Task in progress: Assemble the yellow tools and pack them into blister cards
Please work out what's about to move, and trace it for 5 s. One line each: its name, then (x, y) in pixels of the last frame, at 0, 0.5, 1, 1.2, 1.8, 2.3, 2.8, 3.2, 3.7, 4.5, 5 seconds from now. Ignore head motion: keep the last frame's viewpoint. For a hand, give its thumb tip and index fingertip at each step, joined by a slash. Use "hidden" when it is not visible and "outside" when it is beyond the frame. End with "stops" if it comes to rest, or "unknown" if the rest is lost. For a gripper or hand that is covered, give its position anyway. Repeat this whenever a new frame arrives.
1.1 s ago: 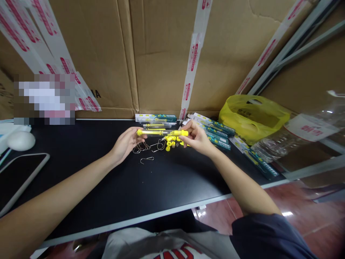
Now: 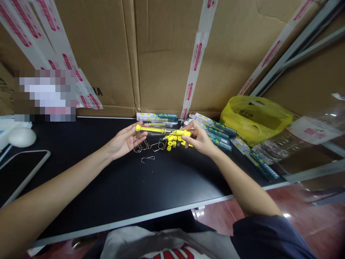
yellow spring scale: (163, 131) (162, 130) (162, 131) (162, 131) (162, 136) (151, 153) (139, 144) (141, 149) (142, 155) (142, 165) (143, 167)
metal wire hanging loop: (162, 144) (162, 144) (162, 144) (162, 144) (162, 144) (161, 143) (160, 142) (161, 140) (168, 139) (167, 144) (170, 143)
left hand: (137, 129)/(141, 122) (137, 126)/(140, 122) (137, 127)/(140, 122) (137, 127)/(141, 122) (137, 140)/(145, 137) (157, 149)/(161, 147) (145, 131)/(148, 132) (149, 137)/(150, 136) (153, 140)/(153, 140) (160, 146)/(156, 151) (159, 144)/(156, 152)
right hand: (182, 137)/(187, 131) (180, 138)/(183, 133) (179, 138)/(182, 133) (179, 138)/(182, 133) (180, 136)/(181, 130) (170, 144)/(168, 133) (160, 147)/(164, 146) (162, 144)/(165, 144) (172, 138)/(173, 139) (169, 142)/(169, 146) (160, 145)/(168, 142)

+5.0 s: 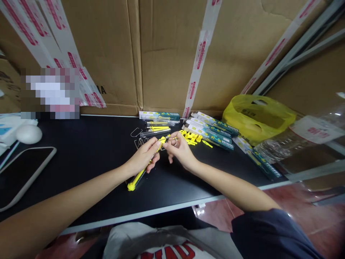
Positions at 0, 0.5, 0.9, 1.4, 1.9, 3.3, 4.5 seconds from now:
metal wire hanging loop: (173, 141) (173, 140) (174, 142) (171, 141) (170, 137) (178, 159) (174, 160)
left hand: (163, 142)/(159, 150) (164, 142)/(166, 152) (164, 144)/(165, 153) (162, 141)/(164, 153) (160, 143)/(163, 157) (168, 156)/(169, 159) (167, 153)/(166, 163)
right hand: (164, 143)/(172, 140) (166, 147)/(173, 147) (166, 149)/(173, 150) (164, 149)/(171, 149) (167, 146)/(171, 147) (173, 157)/(168, 150) (173, 152)/(168, 150)

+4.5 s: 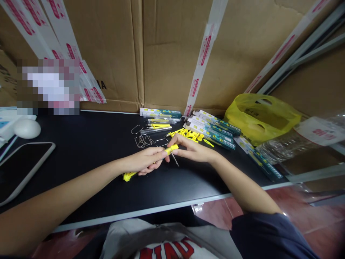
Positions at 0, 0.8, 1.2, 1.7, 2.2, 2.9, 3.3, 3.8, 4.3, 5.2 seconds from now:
yellow spring scale: (152, 163) (159, 158) (171, 147) (184, 135) (191, 132) (185, 135) (182, 134) (169, 141) (162, 145) (148, 133)
metal wire hanging loop: (175, 159) (178, 144) (180, 137) (190, 128) (199, 125) (191, 128) (190, 128) (177, 140) (169, 146) hidden
long white and teal carton: (211, 129) (211, 129) (211, 129) (211, 129) (211, 129) (211, 129) (211, 129) (211, 129) (211, 129) (197, 120)
left hand: (169, 152)/(167, 161) (169, 149)/(165, 149) (172, 152)/(164, 151) (173, 162)/(165, 157) (174, 172)/(167, 171) (172, 170)/(165, 170) (167, 157)/(162, 158) (165, 151)/(157, 149) (163, 149)/(167, 138) (154, 136)/(149, 137)
right hand: (174, 151)/(170, 148) (171, 143)/(163, 137) (182, 128)/(172, 127) (196, 114)/(186, 112) (203, 110)/(194, 110) (198, 113)/(190, 114) (196, 115)/(191, 115) (180, 128)/(178, 128) (183, 126)/(175, 127) (192, 124)/(190, 116)

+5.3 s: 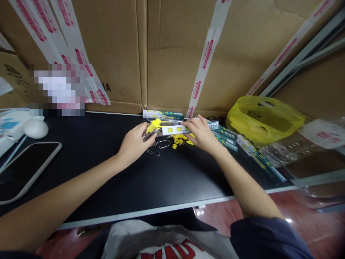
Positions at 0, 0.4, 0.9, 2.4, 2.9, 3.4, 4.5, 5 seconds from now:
yellow spring scale: (149, 132) (148, 132) (150, 133) (154, 146) (149, 150) (144, 159) (169, 134) hidden
long white and teal carton: (191, 128) (186, 134) (187, 138) (202, 145) (202, 146) (196, 150) (209, 142) (195, 156)
left hand: (154, 135)/(149, 137) (155, 136)/(151, 134) (162, 139)/(158, 126) (163, 147)/(165, 139) (161, 150)/(156, 149) (158, 158)/(160, 141) (152, 132)/(148, 132) (166, 153)/(166, 152)
right hand: (186, 133)/(182, 125) (181, 140)/(178, 130) (182, 142)/(179, 132) (173, 149)/(175, 138) (173, 150)/(174, 138) (167, 158)/(165, 148) (183, 140)/(179, 132) (168, 157)/(166, 143)

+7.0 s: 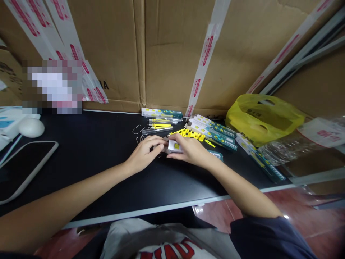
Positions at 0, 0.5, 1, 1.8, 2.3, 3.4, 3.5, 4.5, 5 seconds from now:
long white and teal carton: (195, 151) (194, 150) (194, 151) (193, 152) (193, 152) (193, 154) (192, 154) (156, 121) (159, 123)
left hand: (164, 146)/(168, 148) (165, 148)/(161, 139) (166, 149)/(164, 149) (167, 144)/(157, 148) (168, 145)/(157, 151) (169, 153)/(158, 154) (167, 149)/(157, 151) (128, 119)/(129, 119) (131, 123)/(132, 125)
right hand: (168, 156)/(169, 141) (170, 155)/(167, 140) (170, 155)/(165, 143) (169, 156)/(166, 141) (168, 155)/(167, 143) (165, 157)/(164, 148) (166, 155)/(164, 145) (186, 129)/(192, 123) (191, 124)/(193, 121)

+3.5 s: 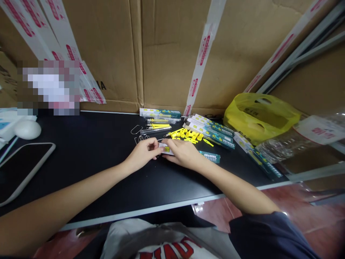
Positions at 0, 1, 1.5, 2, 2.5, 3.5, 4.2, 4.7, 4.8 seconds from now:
long white and teal carton: (190, 153) (154, 121) (157, 123) (158, 122) (160, 118) (165, 116) (158, 111) stops
left hand: (165, 148)/(155, 151) (126, 119)/(127, 119) (129, 123)/(130, 125) (132, 123)/(130, 128) (134, 123)/(135, 129) (138, 120)/(137, 114) (142, 117)/(139, 108) (141, 116)/(136, 107) (142, 116)/(136, 107)
right hand: (164, 155)/(163, 145) (184, 128)/(190, 122) (188, 124)/(191, 121) (191, 123)/(193, 123) (190, 122)/(188, 116) (190, 118)/(193, 116) (179, 112)/(179, 110) (176, 113)/(176, 110) (176, 113)/(175, 111)

